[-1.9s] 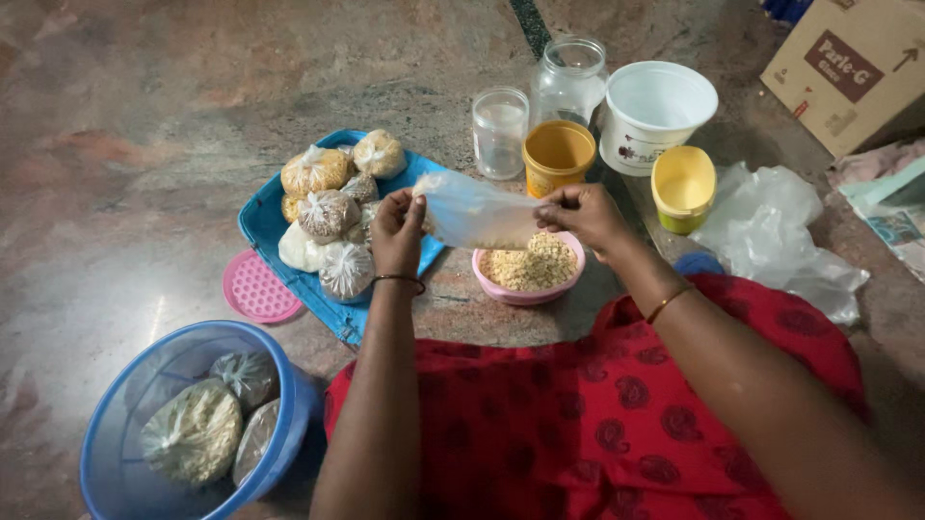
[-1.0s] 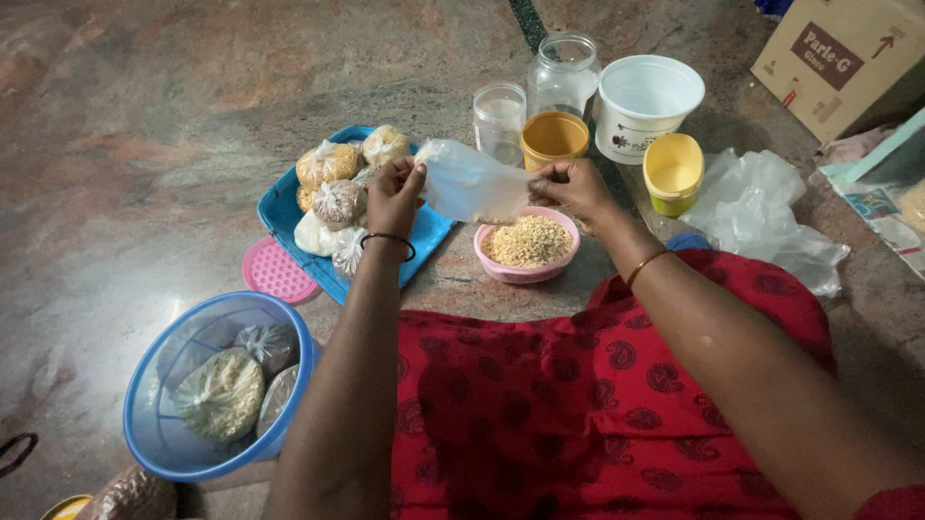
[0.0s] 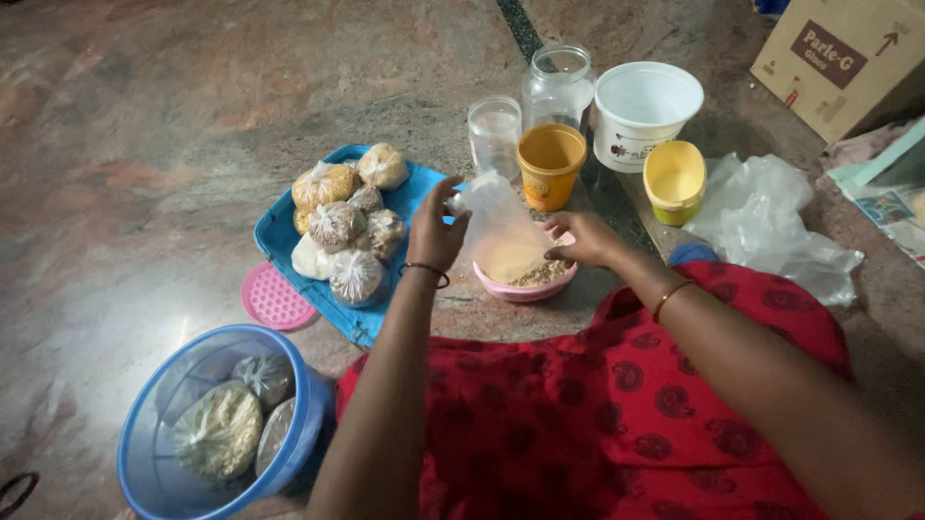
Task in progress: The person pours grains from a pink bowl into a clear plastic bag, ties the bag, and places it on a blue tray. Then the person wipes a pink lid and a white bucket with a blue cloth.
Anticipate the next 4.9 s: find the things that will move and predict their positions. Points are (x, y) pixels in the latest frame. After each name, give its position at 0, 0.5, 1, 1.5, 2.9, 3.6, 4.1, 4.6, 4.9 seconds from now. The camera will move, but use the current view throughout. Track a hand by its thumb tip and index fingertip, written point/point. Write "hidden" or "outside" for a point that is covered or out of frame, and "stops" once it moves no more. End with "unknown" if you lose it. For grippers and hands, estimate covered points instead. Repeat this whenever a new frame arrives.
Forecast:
clear plastic bag: (500, 225) (513, 221) (511, 224) (512, 218) (520, 223) (513, 215) (521, 217) (520, 218) (504, 205)
left hand: (470, 214)/(459, 179) (488, 205)/(473, 167) (490, 200)/(481, 182) (490, 243)/(474, 231) (479, 204)/(474, 204) (494, 235)/(472, 219) (486, 240)/(476, 237) (498, 239)/(488, 218) (496, 227)/(482, 221)
right hand: (550, 256)/(549, 227) (528, 208)/(533, 176) (527, 200)/(531, 186) (531, 198)/(539, 158) (547, 202)/(545, 187) (549, 198)/(549, 190) (553, 202)/(553, 184) (528, 219)/(518, 202) (590, 236)/(590, 234)

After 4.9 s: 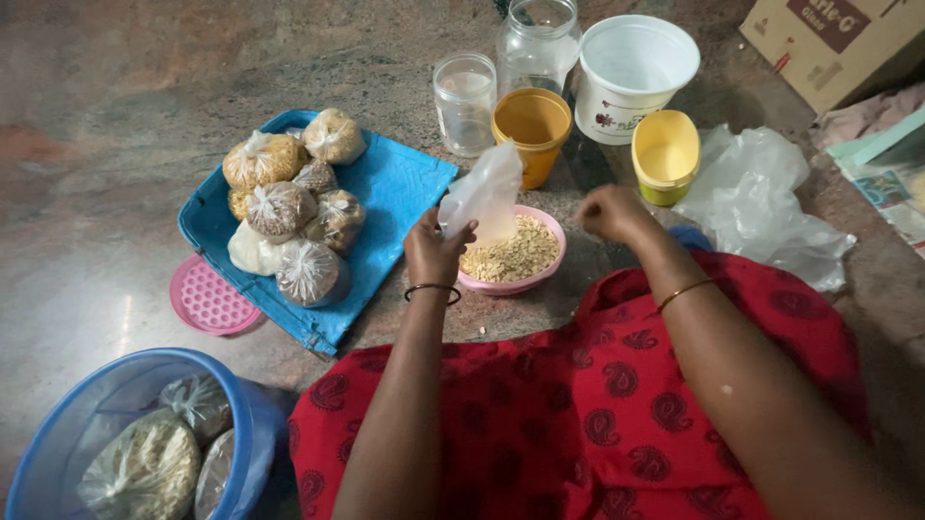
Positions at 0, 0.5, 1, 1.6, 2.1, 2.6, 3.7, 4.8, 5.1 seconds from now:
clear plastic bag: (484, 195) (507, 205) (509, 211) (508, 212) (519, 210) (523, 203) (498, 214) (685, 122) (698, 165)
left hand: (476, 223)/(458, 214) (478, 238)/(462, 214) (479, 241)/(467, 221) (466, 247)/(461, 221) (476, 245)/(465, 222) (480, 242)/(462, 215) (492, 243)/(472, 240) (462, 244)/(457, 243) (438, 233)/(429, 231)
right hand: (578, 223)/(578, 221) (587, 284)/(583, 280) (580, 298)/(583, 291) (496, 332)/(487, 328) (488, 337)/(480, 331) (523, 321)/(524, 312) (518, 221)/(536, 185) (743, 140)/(767, 128) (764, 153)/(798, 134)

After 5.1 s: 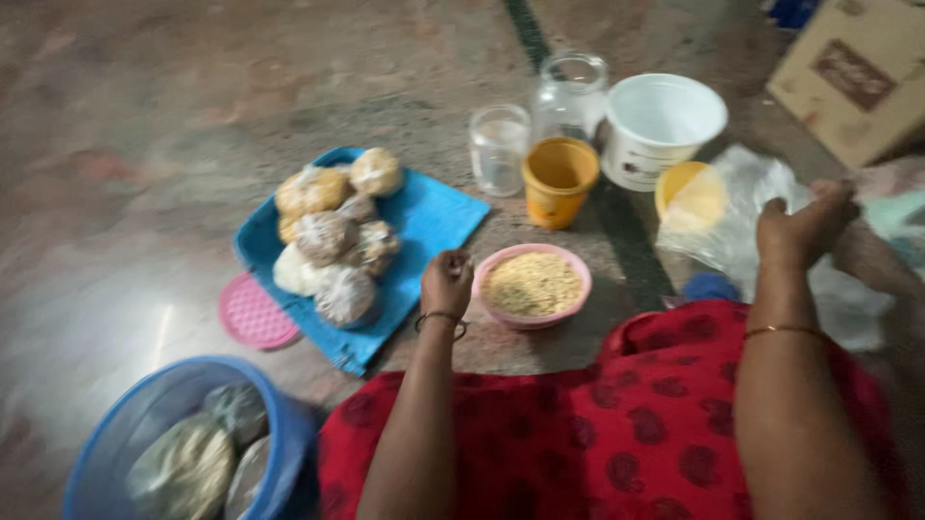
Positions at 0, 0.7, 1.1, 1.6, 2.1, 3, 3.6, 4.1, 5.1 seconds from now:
clear plastic bag: (723, 212) (754, 222) stops
pink bowl of grains: (532, 286) (532, 286) (532, 286) (532, 286) (532, 286) (542, 292) (539, 294) (540, 299) (537, 306)
pink dotted lid: (260, 309) (258, 314) (248, 334) (245, 250) (558, 244) (656, 248) (648, 240) (651, 247) (537, 292)
left hand: (470, 261)/(462, 258) (283, 338)/(284, 329) (298, 343)/(292, 353) (249, 264)/(256, 267) (493, 246)/(502, 248) (498, 309)/(493, 291) (498, 305)/(493, 285) (492, 294)/(488, 284) (493, 284)/(479, 274)
right hand: (785, 205)/(818, 189) (657, 217)/(658, 210) (647, 221)/(647, 215) (635, 224)/(636, 215) (627, 226)/(620, 216) (685, 215)/(692, 193) (686, 217)/(694, 196) (686, 215)/(697, 195) (576, 270)/(578, 256)

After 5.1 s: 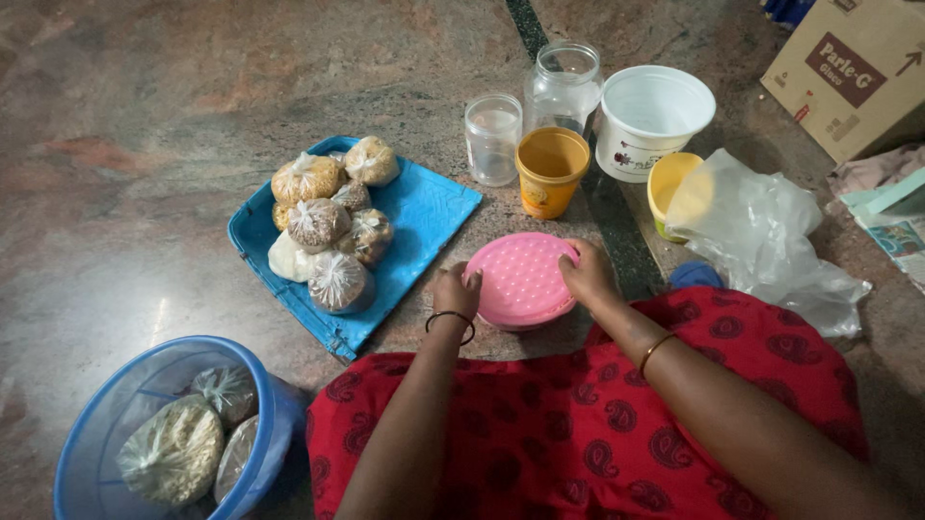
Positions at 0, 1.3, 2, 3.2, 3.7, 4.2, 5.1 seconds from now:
blue cloth: (695, 276) (695, 276) (695, 276) (695, 276) (671, 272) (711, 270) (537, 285)
left hand: (478, 271)/(465, 261) (501, 285)/(473, 283) (503, 294)/(477, 286) (487, 278)/(468, 282) (509, 292)/(473, 282) (493, 283)/(482, 288) (477, 276)/(474, 272)
right hand: (561, 256)/(564, 243) (565, 276)/(567, 265) (564, 278)/(568, 270) (587, 258)/(603, 262) (687, 260)/(692, 251) (776, 169)/(794, 156) (511, 310)/(494, 294)

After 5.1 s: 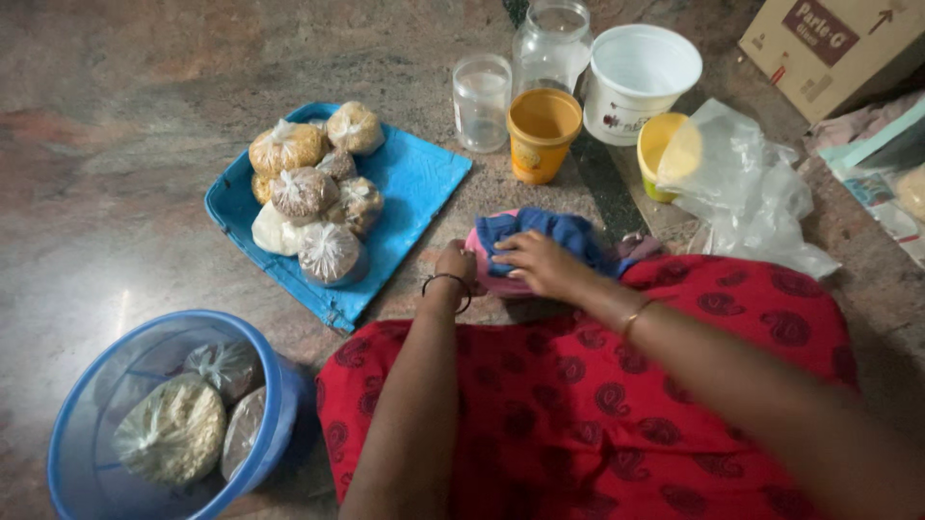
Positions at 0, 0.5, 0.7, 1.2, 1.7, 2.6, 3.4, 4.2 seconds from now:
pink bowl of grains: (515, 272) (507, 266) (501, 264) (521, 253) (512, 257) (526, 252) (525, 246) (516, 246)
pink dotted lid: (513, 254) (507, 249) (498, 242) (521, 236) (513, 241) (525, 236) (521, 231) (514, 227)
blue cloth: (552, 240) (555, 224) (541, 231) (576, 234) (560, 208) (560, 199) (551, 218) (548, 228)
left hand: (472, 242)/(468, 238) (473, 246)/(470, 238) (471, 248)/(468, 238) (484, 253)/(474, 235) (482, 246)/(471, 236) (492, 238)/(477, 239) (498, 254)/(491, 247) (498, 251)/(496, 247)
right hand: (511, 274)/(494, 258) (491, 237)/(491, 222) (482, 263)/(469, 248) (557, 232)/(550, 219) (484, 217)/(477, 206) (549, 187)/(552, 164) (536, 239)/(531, 215) (503, 258)/(492, 240)

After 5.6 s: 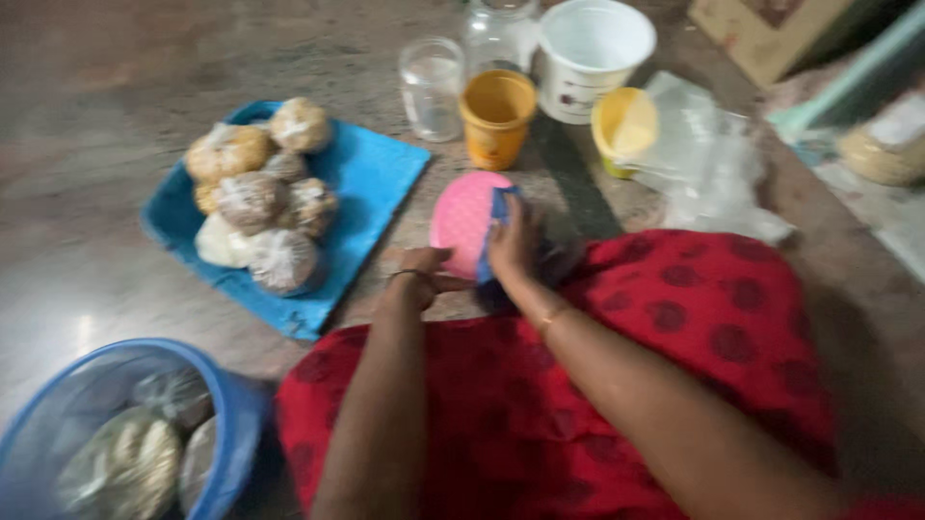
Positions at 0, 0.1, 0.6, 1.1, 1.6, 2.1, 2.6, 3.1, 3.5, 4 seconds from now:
pink bowl of grains: (480, 240) (470, 233) (469, 229) (465, 243) (466, 245) (476, 254) (465, 247) (473, 245) (473, 241) (461, 250)
blue cloth: (504, 246) (499, 241) (508, 230) (500, 241) (490, 233) (524, 254) (514, 251) (520, 262) (529, 245) (526, 258)
left hand: (451, 248)/(446, 254) (447, 247)/(443, 254) (443, 233)/(436, 241) (442, 244)/(421, 229) (438, 247)/(423, 227) (449, 249)/(416, 228) (468, 249)/(412, 228) (464, 262)/(431, 249) (425, 237)/(397, 213) (441, 251)/(408, 231)
right hand: (495, 222)/(510, 193) (486, 216)/(497, 186) (478, 235)/(468, 211) (471, 218)/(452, 194) (442, 255)/(424, 225) (542, 243)/(515, 233) (507, 229)/(509, 204) (515, 238)/(510, 222) (521, 203)/(512, 182) (526, 229)/(524, 208)

